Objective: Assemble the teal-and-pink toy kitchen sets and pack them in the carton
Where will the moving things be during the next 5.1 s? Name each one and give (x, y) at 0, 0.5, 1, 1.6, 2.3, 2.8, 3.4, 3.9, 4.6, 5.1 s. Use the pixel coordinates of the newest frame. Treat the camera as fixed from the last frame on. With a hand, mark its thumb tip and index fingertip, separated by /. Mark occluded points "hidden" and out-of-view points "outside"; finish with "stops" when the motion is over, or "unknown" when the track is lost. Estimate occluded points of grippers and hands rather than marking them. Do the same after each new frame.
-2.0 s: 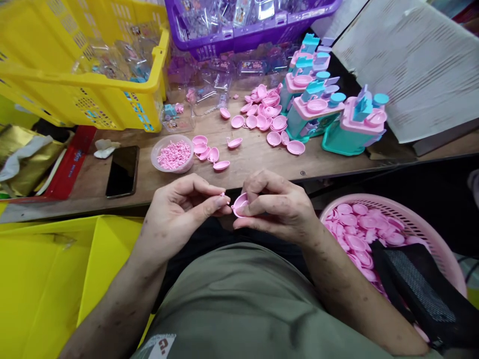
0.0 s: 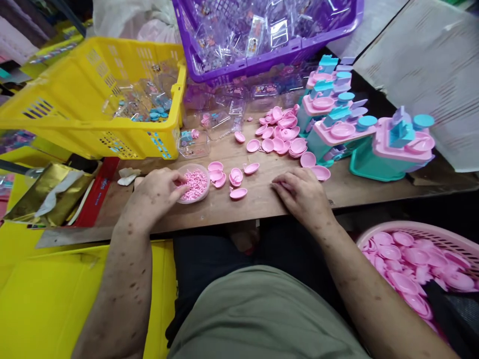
pink oval toy dish: (282, 182) (269, 202) (258, 220) (263, 236) (259, 237) (256, 237) (265, 241) (259, 243) (235, 256) (236, 269)
tiny pink plastic pin: hidden hidden hidden hidden hidden hidden hidden hidden (220, 250) (225, 259)
left hand: (185, 187)/(183, 187) (183, 187)/(189, 184) (185, 181)/(186, 181) (192, 181)/(192, 175) (187, 184)/(184, 163) (183, 183)/(186, 178) (187, 181)/(193, 176) (187, 186)/(191, 182) (231, 261)/(227, 236) (232, 265)/(232, 248)
right hand: (274, 184)/(271, 182) (265, 204)/(261, 196) (256, 232)/(250, 227) (259, 245)/(261, 248) (256, 246)/(258, 246) (255, 244)/(254, 247) (261, 249)/(261, 250) (256, 251)/(256, 254) (237, 265)/(233, 269) (240, 276)/(232, 287)

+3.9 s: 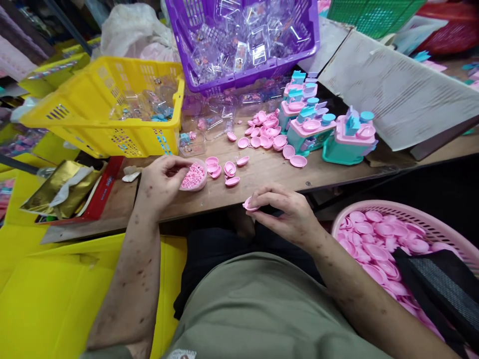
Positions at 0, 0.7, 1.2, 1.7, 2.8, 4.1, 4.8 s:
pink oval toy dish: (250, 203) (232, 212) (233, 220) (237, 215) hidden hidden hidden
pink oval toy dish: (298, 161) (298, 161) (298, 161) (298, 161) (268, 179) (240, 206) (241, 218)
tiny pink plastic pin: hidden (220, 206) (224, 216) (230, 215) hidden hidden hidden
left hand: (190, 170)/(193, 168) (229, 210)/(225, 198) (229, 219)/(229, 209) (234, 217)/(236, 213) (186, 177)/(187, 175) (224, 191)/(218, 186) (240, 212)/(232, 210)
right hand: (248, 211)/(247, 211) (234, 222)/(230, 221) (236, 227)/(230, 232) (237, 225)/(232, 226) (271, 180)/(265, 175) (241, 213)/(239, 213) (244, 225)/(240, 225)

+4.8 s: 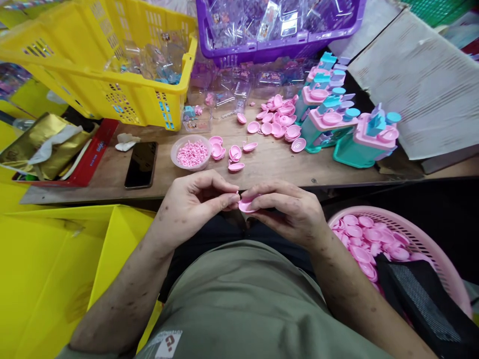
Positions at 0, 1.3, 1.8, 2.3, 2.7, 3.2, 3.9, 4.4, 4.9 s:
pink oval toy dish: (247, 205) (243, 158) stops
pink oval toy dish: (299, 146) (282, 159) (279, 156) (264, 169) (261, 181) (260, 188) (263, 190) (263, 193) (266, 194)
left hand: (247, 199)/(238, 195) (185, 152)/(190, 152) (191, 157)/(195, 152) unknown
right hand: (247, 213)/(244, 213) (280, 166)/(276, 156) (274, 168)/(271, 164) (262, 179)/(259, 179) (251, 192)/(253, 185) (251, 197)/(255, 194) (255, 200)/(257, 196) (255, 203)/(257, 200) (259, 203)/(262, 200)

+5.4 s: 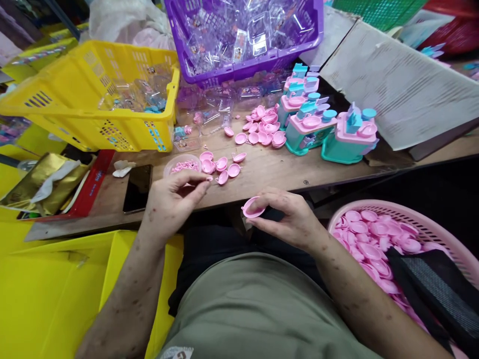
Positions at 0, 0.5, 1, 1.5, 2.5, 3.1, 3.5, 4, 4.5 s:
pink oval toy dish: (253, 207) (248, 212) (248, 215) (244, 216) (235, 166) stops
pink oval toy dish: hidden hidden hidden hidden hidden (264, 147) (264, 148) (264, 147) (257, 167)
tiny pink plastic pin: (210, 178) (234, 208) (234, 211) hidden hidden hidden hidden hidden hidden
left hand: (207, 183)/(209, 177) (238, 212)/(236, 205) (239, 215)/(236, 208) (232, 216)/(237, 215) unknown
right hand: (246, 219)/(250, 216) (241, 227)/(245, 222) (240, 232)/(243, 225) (237, 231)/(239, 225) (267, 153)/(265, 147) (272, 150)/(267, 149) (263, 155)/(262, 154) (263, 152)/(260, 145) (255, 171)/(253, 170)

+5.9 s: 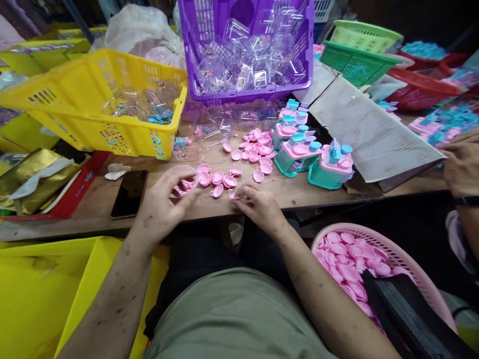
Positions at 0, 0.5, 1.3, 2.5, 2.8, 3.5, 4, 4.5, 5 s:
pink oval toy dish: (235, 197) (227, 176) stops
pink oval toy dish: (258, 177) (260, 176) (250, 187) (233, 242) (235, 241) (237, 243) (253, 195) (241, 182) (241, 182)
pink oval toy dish: (266, 169) (266, 169) (266, 169) (266, 169) (266, 169) (266, 169) (266, 169) (268, 168) (265, 185)
left hand: (199, 193)/(198, 179) (172, 184)/(171, 188) (187, 177)/(182, 171) (218, 235)/(235, 235) (222, 235)/(231, 227) (226, 239)/(236, 242) (203, 195)/(203, 177) (172, 184)/(172, 187) (175, 176)/(178, 178)
right hand: (230, 201)/(231, 201) (261, 182)/(256, 177) (240, 192)/(248, 191) (229, 242)/(221, 251) (229, 239)/(219, 253) (230, 243)/(225, 257) (242, 196)/(242, 195) (264, 174)/(265, 172) (262, 192)/(263, 188)

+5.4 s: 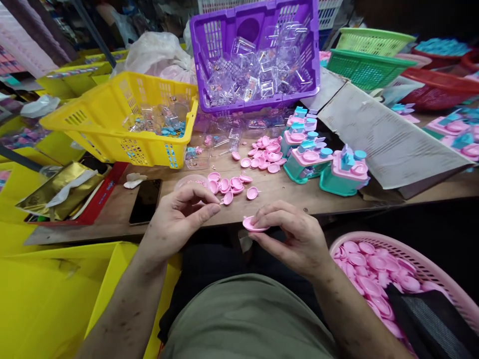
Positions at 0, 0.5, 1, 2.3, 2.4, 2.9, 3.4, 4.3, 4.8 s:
pink oval toy dish: (254, 224) (259, 268) (266, 284) (241, 195) stops
pink oval toy dish: (273, 169) (273, 169) (273, 169) (268, 169) (271, 172) (273, 188) (253, 210) (254, 242) (257, 243)
tiny pink plastic pin: (222, 203) (239, 246) (249, 269) hidden hidden hidden hidden hidden hidden
left hand: (223, 205)/(216, 204) (244, 250)/(238, 233) (242, 265)/(248, 271) (188, 192)/(189, 195) (187, 192)/(189, 194) (190, 189)/(193, 191) (194, 192)/(198, 192) (239, 236)/(241, 234) (243, 236)/(241, 238)
right hand: (248, 233)/(253, 232) (256, 284)/(259, 280) (263, 303)/(264, 296) (264, 180)/(267, 170) (262, 182)/(267, 172) (270, 191)/(271, 180) (254, 216)/(250, 215) (251, 249)/(245, 248) (253, 249)/(250, 250)

